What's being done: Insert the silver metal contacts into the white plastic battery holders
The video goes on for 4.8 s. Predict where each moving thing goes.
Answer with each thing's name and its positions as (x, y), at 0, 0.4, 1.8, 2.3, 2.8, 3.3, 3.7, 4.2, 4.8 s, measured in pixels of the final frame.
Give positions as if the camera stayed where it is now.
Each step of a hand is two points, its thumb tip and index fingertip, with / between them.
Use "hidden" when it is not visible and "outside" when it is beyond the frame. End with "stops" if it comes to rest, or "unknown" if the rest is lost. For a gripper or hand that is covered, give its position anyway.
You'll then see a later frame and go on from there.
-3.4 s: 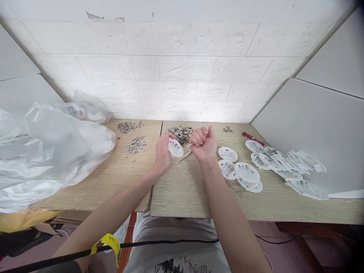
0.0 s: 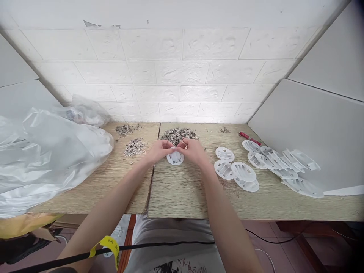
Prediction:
short thin pale stick: (181, 148) (182, 148) hidden hidden hidden hidden hidden hidden (180, 125)

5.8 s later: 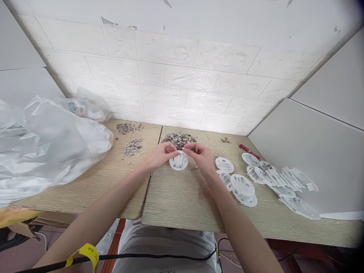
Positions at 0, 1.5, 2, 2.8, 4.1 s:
left hand: (183, 153)/(177, 153) (179, 144)/(181, 150) stops
right hand: (183, 149)/(184, 148) (185, 149)/(183, 149) (184, 151)/(185, 149) (185, 151)/(185, 156) (184, 152)/(194, 160)

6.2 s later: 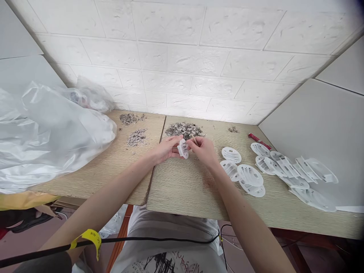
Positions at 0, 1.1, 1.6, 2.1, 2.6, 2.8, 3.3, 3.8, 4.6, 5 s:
round white plastic battery holder: (183, 149) (182, 149) (182, 148) (181, 144) (180, 137) stops
slim silver metal tool: hidden hidden hidden (201, 158) (199, 158) (198, 156) (197, 156) (196, 143) stops
short thin pale stick: (195, 141) (196, 140) (196, 141) (204, 144) (204, 151) (203, 150) hidden hidden hidden hidden
left hand: (184, 136)/(185, 142) (181, 136)/(185, 143) (181, 136)/(184, 143) (179, 132)/(185, 139) (178, 135)/(184, 135) (180, 136)/(183, 137) (179, 132)/(182, 134) (183, 135)/(186, 135) (178, 127)/(188, 134) (179, 127)/(189, 134)
right hand: (188, 142)/(189, 149) (188, 145)/(185, 145) (188, 144)/(186, 145) (197, 150)/(195, 150) (201, 159)/(198, 159) (199, 156)/(198, 159) (196, 156)/(198, 159) (194, 143)/(193, 143) (190, 141)/(187, 143) (190, 142)/(188, 145)

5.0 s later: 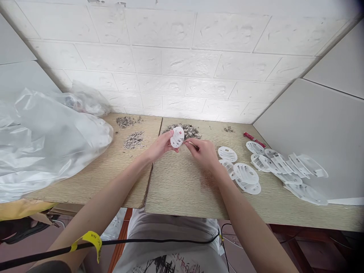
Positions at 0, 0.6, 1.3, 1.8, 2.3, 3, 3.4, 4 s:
left hand: (175, 129)/(185, 136) (175, 129)/(186, 136) (176, 132)/(185, 139) (177, 134)/(183, 145) (179, 137)/(182, 148) (178, 133)/(185, 140) (178, 136)/(181, 134) (182, 140)/(180, 137)
right hand: (186, 143)/(184, 146) (187, 143)/(186, 147) (187, 144)/(186, 149) (185, 145)/(183, 149) (186, 146)/(183, 149) (187, 144)/(190, 153) (189, 146)/(192, 153) (187, 141)/(186, 145)

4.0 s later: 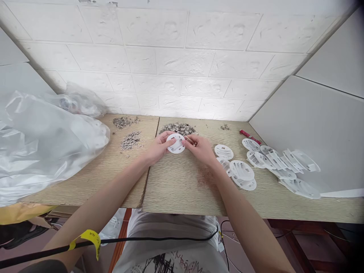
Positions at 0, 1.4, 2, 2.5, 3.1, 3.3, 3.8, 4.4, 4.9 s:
round white plastic battery holder: (176, 143) (169, 168) (169, 169) (178, 151) (179, 149) (178, 145) (181, 146) (189, 143) (237, 140)
left hand: (178, 139)/(176, 136) (165, 162)/(169, 165) (165, 161)/(168, 163) (175, 148)/(175, 146) (176, 143)/(176, 139) (174, 140)/(173, 137) (177, 141)/(175, 137) (179, 141)/(177, 137) (182, 146)/(182, 144)
right hand: (183, 140)/(183, 144) (188, 137)/(186, 141) (185, 141)/(183, 144) (181, 143)/(180, 145) (181, 142)/(181, 141) (174, 147)/(179, 131) (176, 149)/(181, 135) (182, 148)/(190, 132) (229, 143)/(234, 135)

